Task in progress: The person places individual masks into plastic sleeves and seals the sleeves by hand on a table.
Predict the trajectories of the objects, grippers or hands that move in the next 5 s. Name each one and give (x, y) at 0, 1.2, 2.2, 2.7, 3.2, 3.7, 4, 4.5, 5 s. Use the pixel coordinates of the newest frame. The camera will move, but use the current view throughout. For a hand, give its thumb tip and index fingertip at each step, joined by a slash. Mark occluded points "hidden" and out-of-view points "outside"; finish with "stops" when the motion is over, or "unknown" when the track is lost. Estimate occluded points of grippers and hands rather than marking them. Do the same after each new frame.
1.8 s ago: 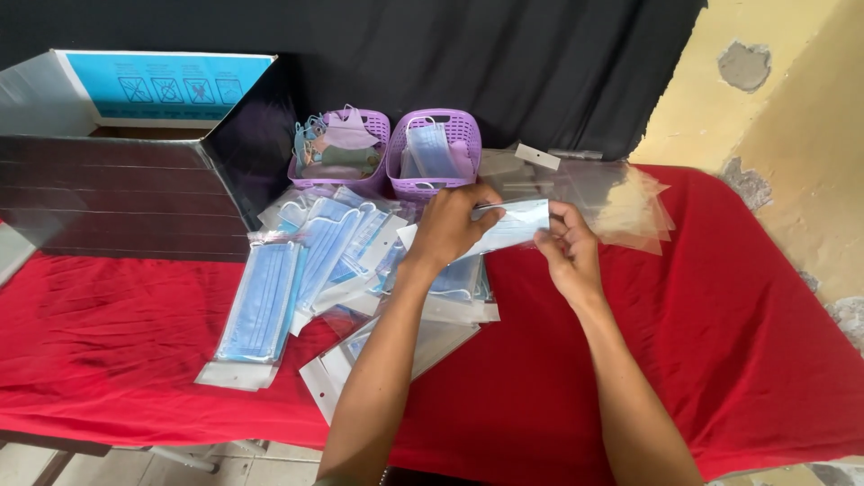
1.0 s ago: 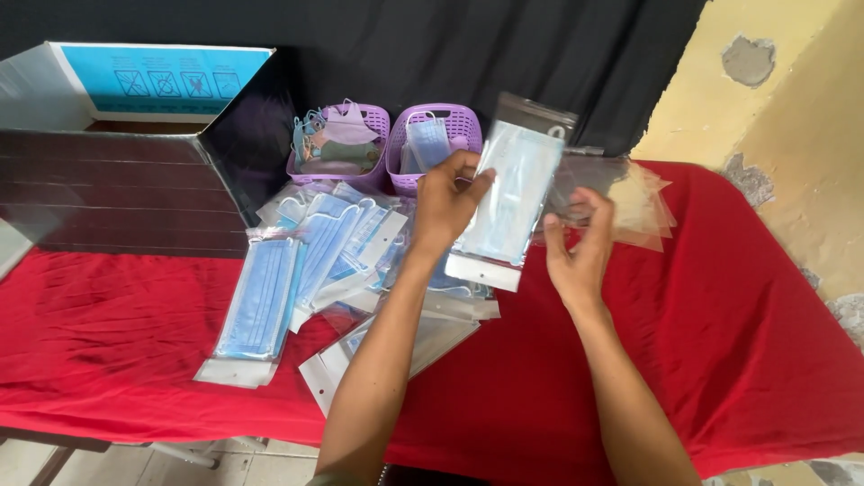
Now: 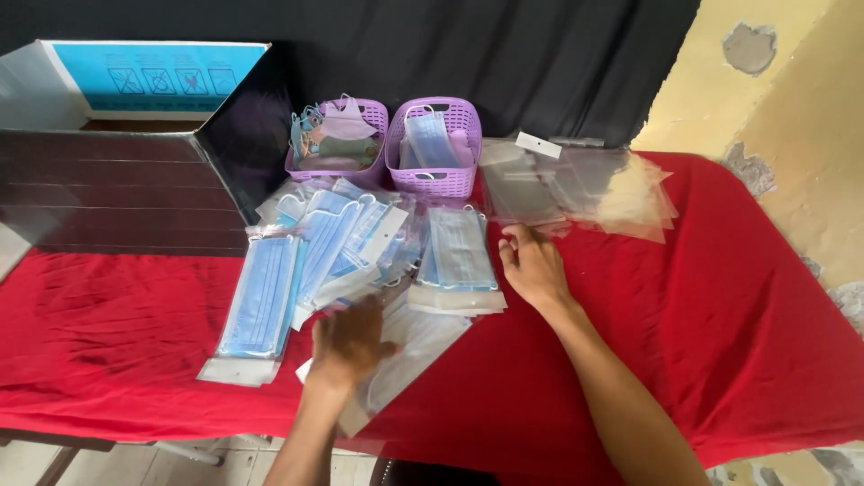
white mask in plastic sleeve: (397, 350) (600, 228) (695, 285) stops
green folded mask: (346, 149) (346, 149) (346, 149) (346, 149) (346, 149) (346, 149) (346, 149) (346, 149) (361, 141)
left hand: (399, 350)/(379, 315) (491, 229)/(486, 224) (476, 223)/(471, 219) (407, 132)/(388, 152) (346, 143)/(322, 153) (341, 156)/(325, 156) (345, 163)/(329, 157) (338, 158)/(340, 144) (343, 151)/(359, 143)
right hand: (505, 243)/(504, 235) (615, 210)/(620, 201) (548, 236)/(544, 228) (539, 243)/(535, 236) (539, 243)/(535, 235) (580, 210)/(596, 188) (575, 203)/(585, 188) (598, 206)/(597, 186) (603, 196)/(607, 188)

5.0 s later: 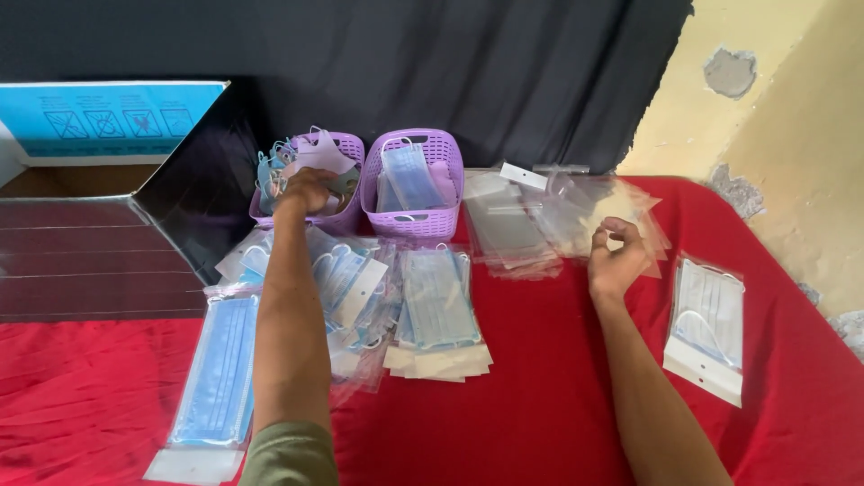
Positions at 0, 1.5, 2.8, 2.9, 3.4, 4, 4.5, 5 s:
green folded mask: (340, 184) (331, 174) (520, 221) (562, 223) (611, 228) (580, 251) (614, 236) (670, 235)
clear plastic sleeve: (583, 223) (538, 267) (535, 281) (535, 281) (543, 278) (520, 232) (522, 249) (514, 276)
left hand: (321, 190)/(338, 180) (306, 162)/(308, 159) (486, 227)/(493, 174) (518, 250)/(526, 208) (525, 271)/(520, 241) (508, 244)/(497, 241) (530, 274)/(510, 272) (507, 273)/(500, 254)
right hand: (602, 231)/(606, 223) (575, 255)/(573, 251) (543, 243)/(533, 257) (548, 220)/(547, 212) (600, 223)/(605, 230) (576, 239)/(580, 238) (612, 227)/(625, 225) (670, 220)/(675, 237)

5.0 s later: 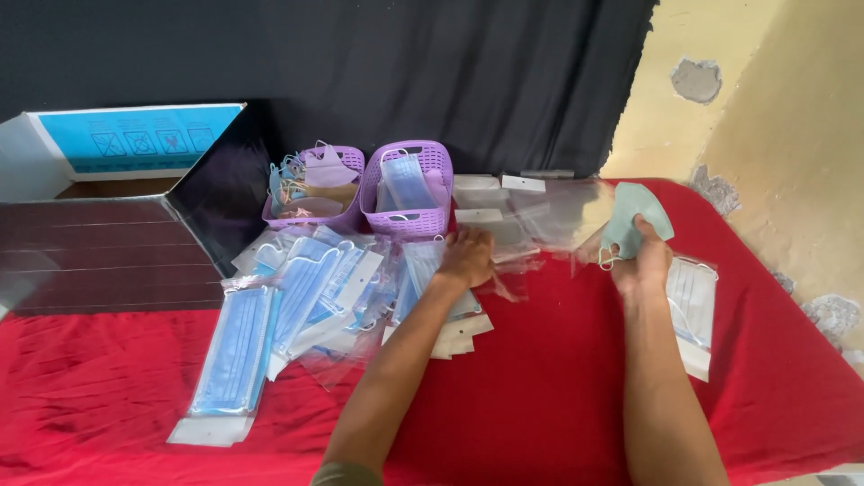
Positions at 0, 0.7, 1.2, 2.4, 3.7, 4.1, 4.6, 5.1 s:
green folded mask: (635, 219) (631, 212) (632, 212) (627, 216) (527, 237) (524, 231) (500, 247) (488, 249)
clear plastic sleeve: (502, 267) (512, 248) (512, 248) (501, 248) (492, 263) (489, 259) (462, 241) (460, 230)
clear sleeve with white header: (521, 216) (521, 211) (511, 210) (461, 205) stops
left hand: (495, 264)/(489, 247) (510, 204)/(508, 199) (510, 207)/(496, 196) (504, 276)/(498, 260) (473, 243)/(476, 235) (484, 265)/(482, 259) (439, 219)/(438, 220) (449, 229)/(446, 204)
right hand: (636, 206)/(645, 223) (632, 205)/(638, 223) (631, 205)/(633, 218) (629, 213)/(634, 227) (518, 229)/(532, 228) (521, 223)/(528, 224) (499, 243)/(506, 237) (482, 247)/(489, 237)

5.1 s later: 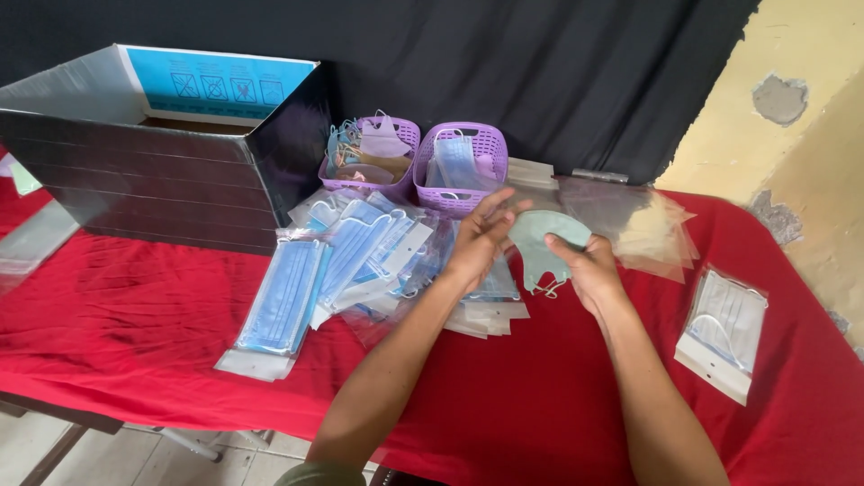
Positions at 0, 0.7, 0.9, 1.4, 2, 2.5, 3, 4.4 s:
green folded mask: (545, 239) (540, 238) (544, 240) (541, 239) (536, 229) (536, 231) (530, 256) (529, 255)
clear plastic sleeve: (524, 216) (535, 218) (537, 217) (533, 207) (531, 205) (533, 231) (527, 257) (532, 256)
left hand: (515, 212)/(514, 188) (521, 232)/(532, 203) (528, 239)/(541, 199) (527, 233)/(536, 192) (528, 226)/(536, 192) (507, 220)/(520, 198) (505, 219)/(513, 216) (509, 217)/(524, 220)
right hand: (541, 236)/(548, 227) (558, 234)/(564, 223) (562, 231)/(581, 212) (564, 230)/(571, 239) (538, 228)/(549, 236) (559, 228)/(565, 238) (549, 239)/(562, 254) (550, 241)/(557, 244)

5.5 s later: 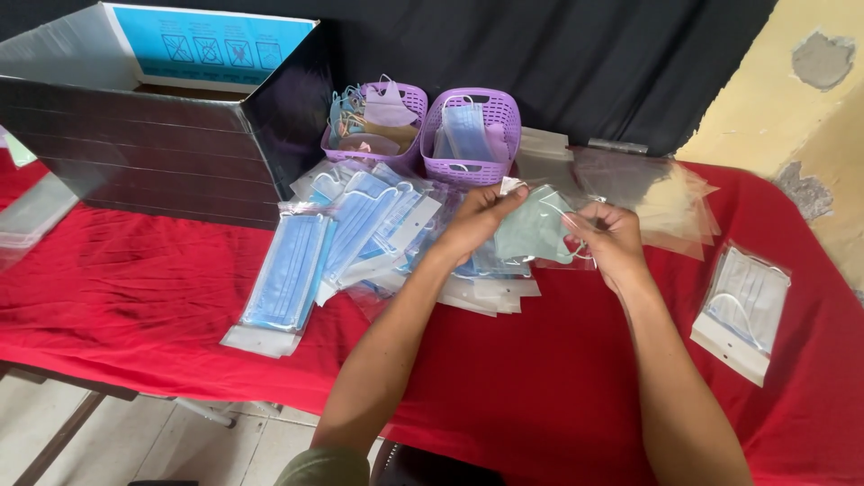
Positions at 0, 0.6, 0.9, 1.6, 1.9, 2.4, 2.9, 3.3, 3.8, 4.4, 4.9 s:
green folded mask: (535, 227) (533, 232) (533, 226) (530, 209) (524, 204) (525, 205) (570, 176) (524, 197) (537, 185) (543, 202) (513, 237)
clear plastic sleeve: (543, 228) (543, 233) (541, 228) (544, 210) (537, 203) (536, 206) (573, 180) (526, 205) (536, 200) (543, 216) (515, 244)
left hand: (523, 193)/(528, 196) (526, 187)/(538, 192) (525, 199)/(526, 187) (517, 198)/(516, 190) (513, 193)/(511, 188) (516, 194)/(512, 183) (499, 173)/(521, 186) (522, 204)/(511, 198) (522, 201)/(522, 182) (523, 199)/(514, 174) (477, 171)/(482, 162)
right hand: (563, 218)/(570, 219) (555, 224)/(569, 226) (560, 219)/(570, 215) (599, 196)/(586, 194) (566, 214)/(573, 205) (566, 212)/(572, 201) (597, 196)/(604, 194) (546, 232)/(538, 229) (580, 203)/(564, 189) (588, 207)/(570, 203) (552, 236)/(544, 233)

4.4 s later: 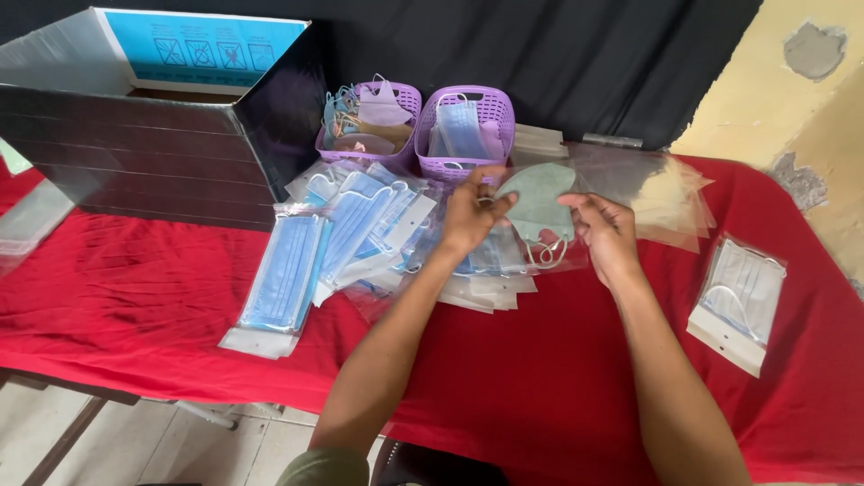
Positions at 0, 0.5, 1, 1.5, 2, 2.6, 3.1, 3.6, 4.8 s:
green folded mask: (537, 200) (509, 235) (497, 233) (502, 238) hidden hidden (472, 225) stops
clear plastic sleeve: (537, 213) (510, 242) (499, 240) (502, 246) hidden hidden (472, 231) stops
left hand: (516, 197)/(507, 172) (470, 170)/(474, 161) (463, 169)/(472, 166) (503, 218)/(519, 210) (503, 224)/(494, 202) (516, 216)/(523, 209) (386, 106)/(376, 121) (361, 123)/(338, 132) (332, 111)/(333, 103)
right hand: (581, 203)/(564, 200) (547, 234)/(539, 230) (530, 241)/(519, 229) (505, 258)/(497, 238) (551, 241)/(546, 226) (600, 232)/(615, 207) (589, 227)/(597, 218) (598, 221)/(603, 209) (634, 189)/(634, 178)

